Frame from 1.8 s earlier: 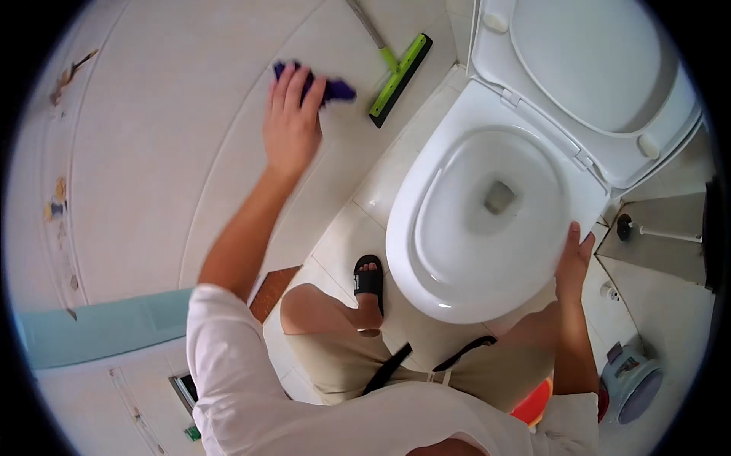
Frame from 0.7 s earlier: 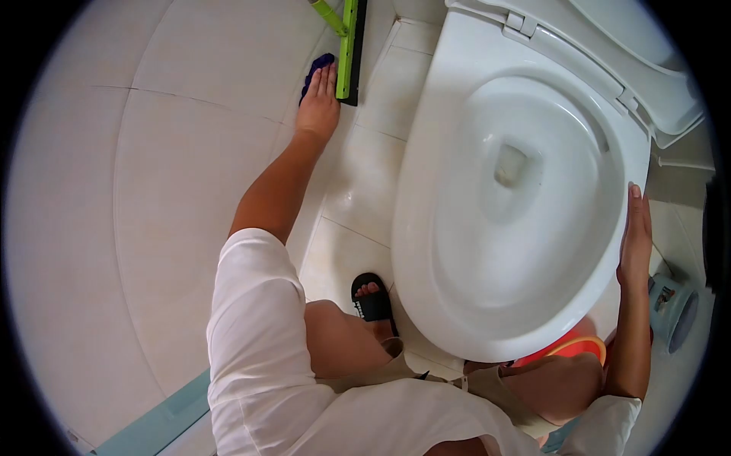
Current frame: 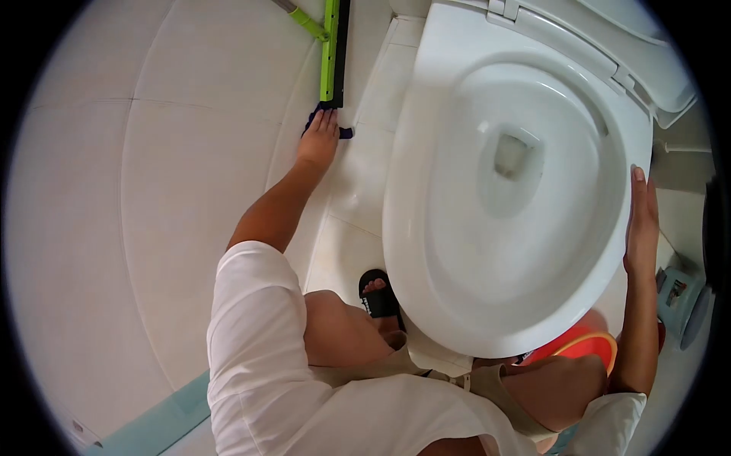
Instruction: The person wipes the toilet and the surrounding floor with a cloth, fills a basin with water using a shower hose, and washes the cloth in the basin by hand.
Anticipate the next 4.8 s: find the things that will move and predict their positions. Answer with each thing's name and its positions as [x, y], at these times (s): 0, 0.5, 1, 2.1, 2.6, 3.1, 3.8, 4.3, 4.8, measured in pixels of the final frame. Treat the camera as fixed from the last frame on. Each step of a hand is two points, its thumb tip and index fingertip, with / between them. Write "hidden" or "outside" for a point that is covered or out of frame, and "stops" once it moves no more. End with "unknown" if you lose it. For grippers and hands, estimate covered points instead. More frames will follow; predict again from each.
purple cloth: [326, 122] [302, 114] [301, 105] [344, 8] [371, 77] [354, 119] [319, 220] [606, 137] hidden
green floor squeegee: [331, 41] [331, 41] [332, 36] [391, 57] [384, 53] [360, 33] [323, 6] stops
left hand: [331, 137]/[332, 120] [307, 139]/[311, 116] [310, 134]/[310, 112] [374, 30]/[371, 11] [367, 87]/[365, 75] unknown
right hand: [638, 169]/[633, 162] [638, 171]/[633, 158] [270, 13]/outside outside outside unknown

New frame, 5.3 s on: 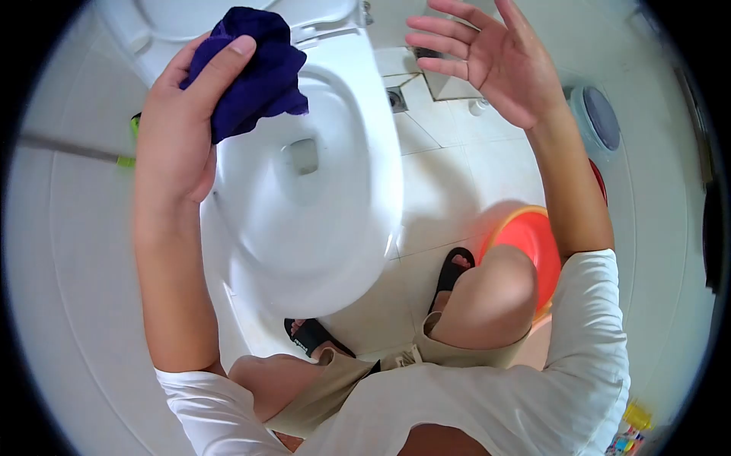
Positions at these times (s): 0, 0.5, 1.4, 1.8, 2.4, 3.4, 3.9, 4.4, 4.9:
purple cloth: [251, 71] [180, 133] [204, 137] [206, 135] [211, 132] [278, 96] [318, 60] [500, 133] [589, 228]
left hand: [246, 36]/[251, 35] [125, 129]/[139, 115] [115, 156]/[135, 136] unknown
right hand: outside/[436, 8] [261, 99]/[281, 91] [242, 71]/[282, 91] [247, 59]/[279, 106] [305, 128]/[269, 106] [204, 102]/[204, 66] [234, 69]/[225, 56] [549, 73]/[535, 77] [609, 216]/[601, 216]

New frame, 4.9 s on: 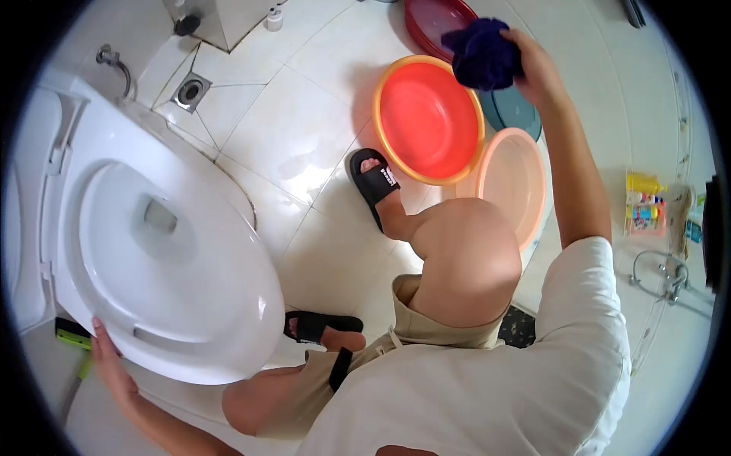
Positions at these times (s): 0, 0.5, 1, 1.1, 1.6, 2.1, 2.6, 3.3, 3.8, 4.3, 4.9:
purple cloth: [483, 54] [647, 260] stops
red basin with orange rim: [428, 120] [428, 120] [436, 103] [436, 103] [596, 232] [594, 262] [618, 265] [613, 270] stops
left hand: [94, 320]/[100, 317] [103, 318]/[105, 312] [112, 384]/[97, 385] [138, 408]/[117, 396] [551, 322]/[507, 327] [578, 290]/[567, 291] [601, 272]/[594, 277] stops
right hand: [501, 30]/[490, 34] [472, 157]/[466, 165] [440, 156]/[434, 158] [447, 159]/[442, 160] [574, 302]/[563, 306] [613, 292]/[604, 296] [636, 277]/[629, 281] [632, 285]/[631, 280] stops

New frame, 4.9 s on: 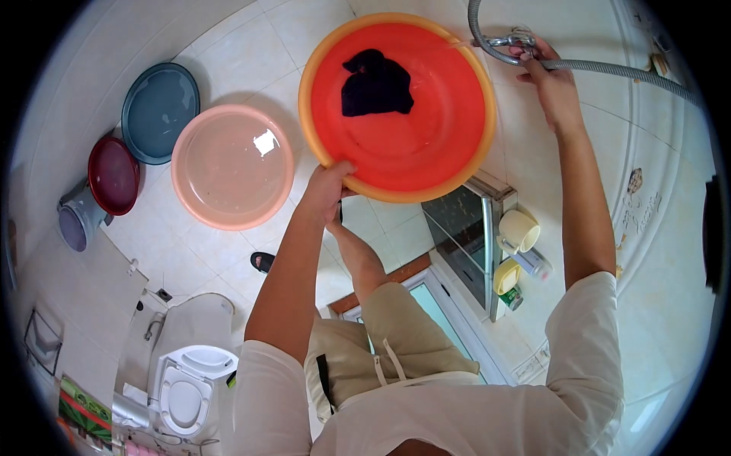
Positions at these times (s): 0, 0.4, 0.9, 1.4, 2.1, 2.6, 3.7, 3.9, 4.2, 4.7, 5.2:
red basin with orange rim: [396, 108] [387, 101] [393, 99] [396, 106] [401, 114] [394, 97] [387, 101] [389, 102] [388, 106] [394, 102] [386, 91]
metal shower hose: [583, 65] [577, 95] [560, 40] stops
right hand: [525, 54]/[520, 39] [523, 86]/[511, 79] [528, 69]/[528, 84] [534, 63]/[532, 62] [530, 63]/[532, 64] stops

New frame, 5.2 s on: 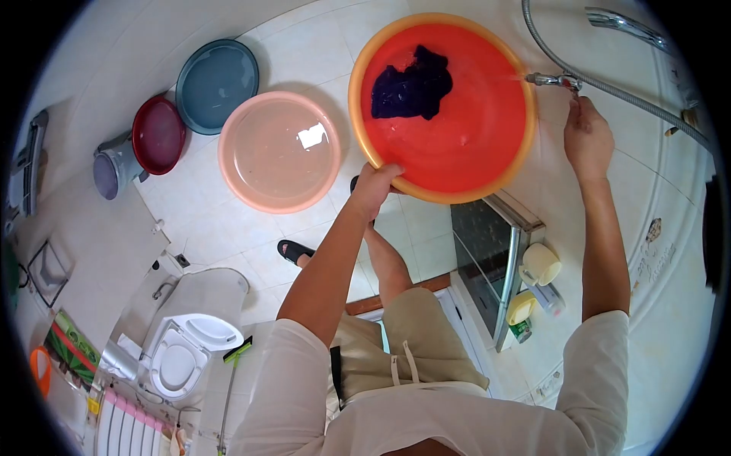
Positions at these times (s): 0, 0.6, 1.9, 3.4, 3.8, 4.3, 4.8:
red basin with orange rim: [442, 108] [446, 105] [307, 210] [262, 254] stops
large pale pink basin: [280, 152] [280, 152] [280, 152] [308, 132] [292, 146] [275, 161] [215, 200]
left hand: [401, 164]/[401, 156] [400, 157]/[402, 149] [293, 278]/[294, 266] [274, 253]/[276, 251] [270, 198]/[268, 195] [256, 208]/[255, 209] [225, 249]/[229, 248]
right hand: [574, 102]/[576, 105] [574, 102]/[575, 108] [374, 217]/[374, 208] [337, 104]/[350, 100] [314, 89]/[317, 93] [307, 99]/[308, 103] [200, 135]/[207, 137]

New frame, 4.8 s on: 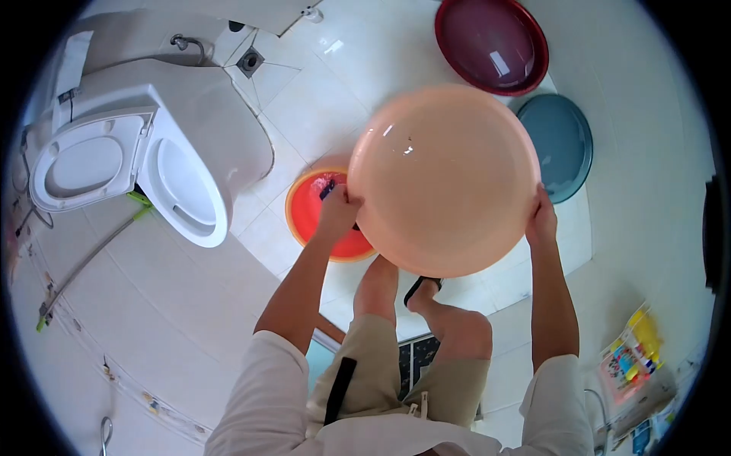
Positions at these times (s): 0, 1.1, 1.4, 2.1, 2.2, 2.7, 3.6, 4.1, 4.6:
red basin with orange rim: [323, 213] [323, 213] [323, 213] [323, 213] [323, 213] [323, 213] [323, 213] [323, 213] [349, 205]
large pale pink basin: [443, 181] [376, 64] [363, 59] [359, 63] [358, 62] [355, 58] [358, 65] stops
small white bottle: [312, 15] [312, 15] [312, 15] [269, 58] [254, 56] hidden hidden hidden hidden
left hand: [360, 196]/[355, 194] [310, 103]/[308, 105] [307, 97]/[305, 99] [309, 99]/[307, 100] [308, 99]/[306, 100] [306, 100]/[299, 98] [355, 231]/[361, 232] [339, 272]/[345, 273] [314, 258]/[317, 257]
right hand: [542, 185]/[528, 178] [438, 21]/[442, 28] [303, 8]/outside [264, 53]/[266, 49] [250, 49]/[250, 45] [235, 22]/[236, 16] [339, 150]/[337, 141] [384, 191]/[395, 187] [400, 192]/[410, 190]

